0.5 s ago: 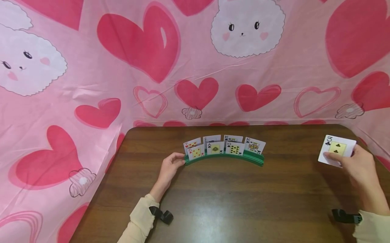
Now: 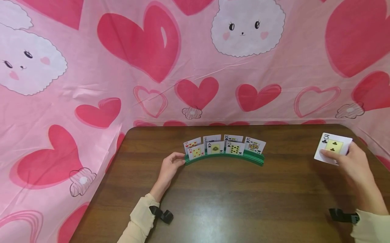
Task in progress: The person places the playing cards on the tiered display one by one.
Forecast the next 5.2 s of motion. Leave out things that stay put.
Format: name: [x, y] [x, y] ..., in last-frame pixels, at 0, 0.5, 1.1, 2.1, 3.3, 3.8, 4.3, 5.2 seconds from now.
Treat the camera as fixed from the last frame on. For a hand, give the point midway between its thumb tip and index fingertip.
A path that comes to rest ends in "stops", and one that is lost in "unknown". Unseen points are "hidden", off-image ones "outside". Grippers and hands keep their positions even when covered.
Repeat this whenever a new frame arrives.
three of clubs playing card: [333, 149] [321, 148] [310, 149] [302, 150] [279, 151] [266, 151] [259, 153] [257, 153]
right hand: [332, 149] [319, 148] [309, 147] [302, 148] [281, 148] [268, 149] [262, 151] [261, 151]

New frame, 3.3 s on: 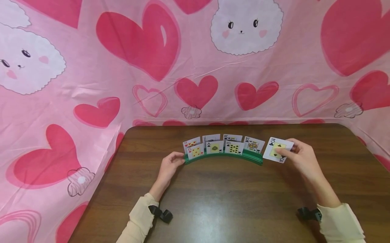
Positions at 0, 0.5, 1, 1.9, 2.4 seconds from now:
three of clubs playing card: [278, 150] [265, 150] [258, 152] [256, 152] hidden
right hand: [280, 148] [267, 148] [261, 151] [260, 151] unknown

